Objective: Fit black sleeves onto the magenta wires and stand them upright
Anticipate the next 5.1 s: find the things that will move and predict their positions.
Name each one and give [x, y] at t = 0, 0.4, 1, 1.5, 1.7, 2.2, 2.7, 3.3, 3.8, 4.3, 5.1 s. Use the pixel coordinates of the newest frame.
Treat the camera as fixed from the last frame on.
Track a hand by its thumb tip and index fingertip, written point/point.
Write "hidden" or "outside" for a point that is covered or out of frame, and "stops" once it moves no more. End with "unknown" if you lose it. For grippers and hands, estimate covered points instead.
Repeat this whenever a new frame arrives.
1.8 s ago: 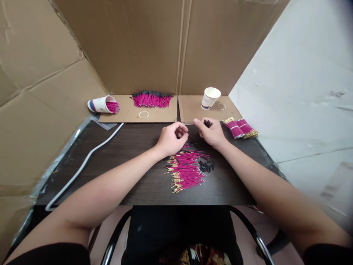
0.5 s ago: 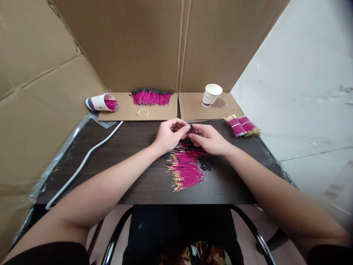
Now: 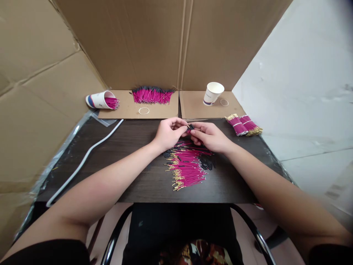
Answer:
bunch of magenta wires with black sleeves: [191, 130] [192, 130] [190, 131] [190, 133] [189, 133] [190, 133] [190, 133] [189, 134] [189, 134] [190, 132] [206, 125]
left hand: [187, 128]/[187, 126] [190, 128]/[189, 126] [190, 133]/[189, 132] [188, 131]/[187, 133] [187, 130]/[187, 131] [189, 130]/[188, 132] [189, 126]/[189, 128] [189, 128]/[189, 129] [189, 127]/[189, 128] [189, 125]/[189, 127] [208, 149]/[199, 155]
right hand: [188, 134]/[185, 132] [187, 135]/[185, 127] [187, 135]/[188, 124] [187, 136]/[188, 125] [187, 136]/[188, 125] [188, 137]/[187, 125] [189, 136]/[187, 125] [188, 138]/[186, 125] [188, 137]/[186, 126] [190, 134]/[187, 125] [201, 119]/[206, 114]

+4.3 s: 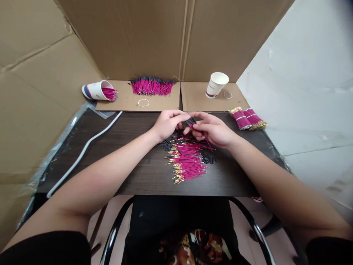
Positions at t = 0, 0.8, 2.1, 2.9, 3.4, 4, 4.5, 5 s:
bunch of magenta wires with black sleeves: [191, 125] [208, 118] [196, 126] [184, 84] [167, 86] hidden hidden hidden
left hand: [190, 117]/[190, 120] [210, 142]/[201, 148] [196, 127]/[192, 131] [164, 107]/[165, 116] [163, 105]/[162, 114] [173, 116]/[169, 121] [180, 131]/[180, 126] [180, 121]/[177, 122]
right hand: [191, 127]/[188, 118] [204, 111]/[209, 106] [207, 105]/[195, 113] [178, 71]/[180, 71] [158, 65]/[164, 68] [187, 120]/[189, 120] [198, 135]/[198, 135] [195, 135]/[196, 133]

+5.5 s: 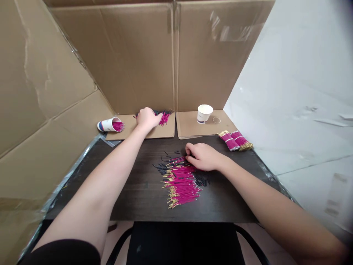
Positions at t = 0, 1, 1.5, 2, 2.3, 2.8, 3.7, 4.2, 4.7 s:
left hand: [162, 115]/[155, 117] [167, 115]/[157, 112] [164, 116]/[159, 114] [168, 115]/[157, 107] [160, 111]/[160, 111] [161, 114]/[164, 110] [178, 153]/[179, 153] stops
right hand: [188, 157]/[189, 155] [185, 158]/[189, 155] [185, 158]/[188, 155] [185, 158]/[188, 156] [185, 158]/[188, 155] [185, 157]/[188, 156] [187, 154]/[186, 155] [189, 147]/[189, 149] [187, 149]/[187, 151]

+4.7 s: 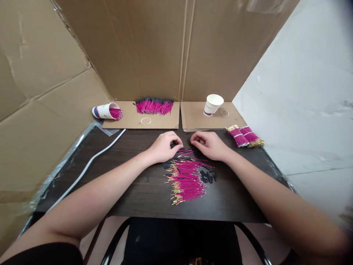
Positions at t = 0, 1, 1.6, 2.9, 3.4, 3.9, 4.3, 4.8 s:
left hand: [182, 146]/[181, 147] [179, 141]/[179, 144] [182, 141]/[184, 139] [182, 142]/[182, 141] [182, 142]/[182, 141] [182, 143]/[182, 141] [181, 142]/[180, 141] [179, 137]/[177, 137]
right hand: [192, 143]/[192, 145] [188, 154]/[188, 155] [193, 153]/[194, 154] [191, 153]/[193, 156] [188, 154]/[192, 155] [189, 154]/[192, 154] [189, 155]/[191, 156] [190, 155]/[192, 159]

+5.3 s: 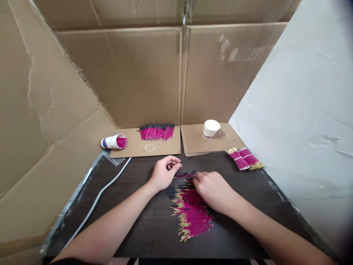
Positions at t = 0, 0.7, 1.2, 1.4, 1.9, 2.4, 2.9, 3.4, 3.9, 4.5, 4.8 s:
small black sleeve: hidden [184, 140] [185, 142] [185, 142] [187, 144] [190, 147] [189, 147] [190, 148] stops
left hand: [181, 165]/[179, 163] [186, 144]/[185, 143] [186, 144]/[185, 142] [186, 144]/[185, 142] [186, 145]/[187, 145] [189, 147]/[190, 148] [189, 147]/[190, 148] [189, 148]/[191, 149] [190, 149]/[192, 150] stops
right hand: [200, 183]/[199, 188] [197, 185]/[198, 187] [194, 182]/[197, 183] [192, 161]/[191, 163] [200, 146]/[199, 147] stops

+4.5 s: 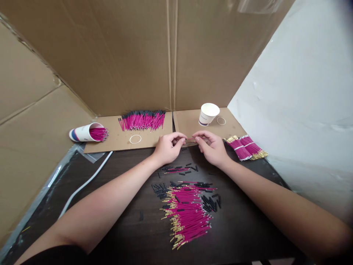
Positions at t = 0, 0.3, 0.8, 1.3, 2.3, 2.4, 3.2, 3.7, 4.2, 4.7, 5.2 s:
left hand: [185, 140]/[188, 140] [185, 140]/[188, 140] [185, 141]/[186, 139] [185, 149]/[189, 144] [184, 148]/[184, 149] [184, 147]/[184, 149] [182, 138]/[185, 135] [183, 139]/[186, 137] [184, 141]/[188, 139] stops
right hand: [195, 138]/[193, 138] [194, 138]/[192, 138] [194, 138]/[193, 137] [201, 135]/[201, 135] [200, 136]/[200, 136] [200, 136]/[200, 136] [197, 135]/[198, 135] [196, 135]/[197, 136] stops

